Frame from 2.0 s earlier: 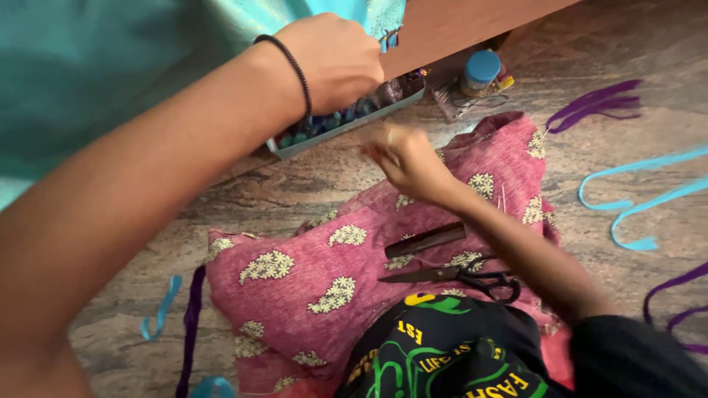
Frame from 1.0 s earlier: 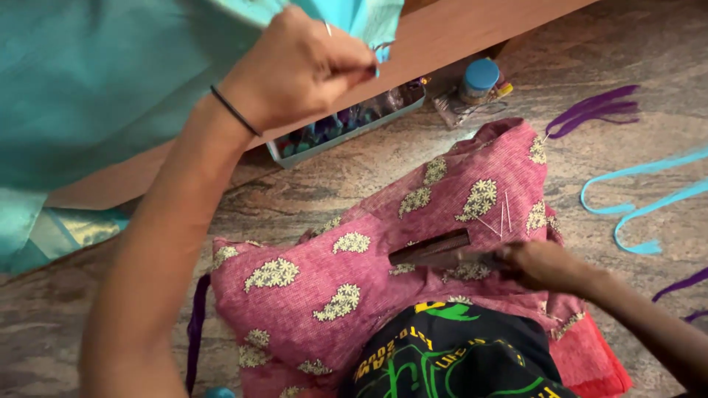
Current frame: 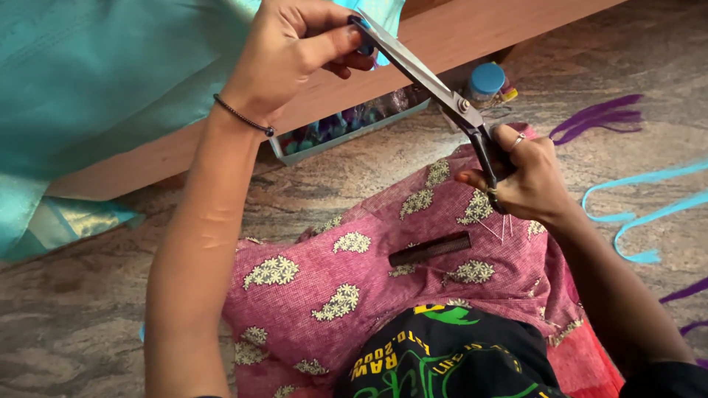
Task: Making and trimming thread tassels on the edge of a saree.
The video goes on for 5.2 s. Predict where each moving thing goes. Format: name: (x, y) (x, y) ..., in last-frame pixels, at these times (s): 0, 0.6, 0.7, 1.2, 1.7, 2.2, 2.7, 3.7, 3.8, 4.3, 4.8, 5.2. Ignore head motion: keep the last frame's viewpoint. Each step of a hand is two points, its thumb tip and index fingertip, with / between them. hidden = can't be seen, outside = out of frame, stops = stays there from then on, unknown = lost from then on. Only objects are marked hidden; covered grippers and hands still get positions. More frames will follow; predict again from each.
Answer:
black-handled metal scissors: (456, 106) (454, 103) (454, 102) (455, 104) (454, 101) (454, 107) (455, 103) (460, 98) (473, 98) (454, 111) stops
right hand: (459, 177)/(505, 167) (456, 171)/(496, 165) (457, 169)/(495, 165) (461, 178)/(501, 167) (460, 168)/(498, 161) (458, 180)/(499, 168) (459, 168)/(495, 160) (467, 164)/(503, 153) (469, 167)/(507, 156) (460, 189)/(491, 170) (455, 184)/(488, 170) (460, 189)/(489, 166)

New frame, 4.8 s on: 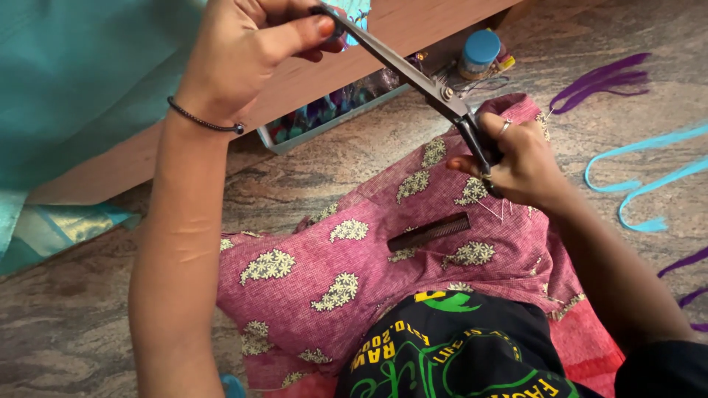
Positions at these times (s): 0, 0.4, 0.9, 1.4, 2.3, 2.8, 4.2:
black-handled metal scissors: (437, 94) (442, 93) (439, 84) (437, 85) (437, 84) (451, 84) (427, 267)
left hand: (320, 21)/(330, 20) (319, 24)/(331, 19) (318, 24)/(326, 22) (316, 25)/(327, 20) (316, 27)/(327, 23) (320, 38)/(333, 32) (308, 87)/(311, 71)
right hand: (451, 168)/(486, 151) (456, 174)/(486, 147) (458, 159)/(497, 145) (456, 163)/(497, 144) (455, 162)/(495, 143) (462, 157)/(495, 140) (454, 293)/(468, 275)

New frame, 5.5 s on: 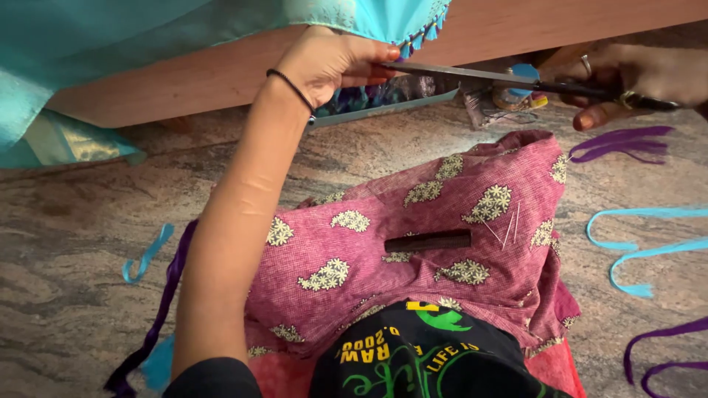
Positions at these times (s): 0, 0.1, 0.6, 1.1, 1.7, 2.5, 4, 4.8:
right hand: (583, 132)/(579, 105) (579, 130)/(556, 100) (566, 132)/(578, 112) (567, 135)/(560, 114) (569, 138)/(586, 117) (561, 132)/(574, 114) (555, 136)/(566, 120) (559, 136)/(572, 114)

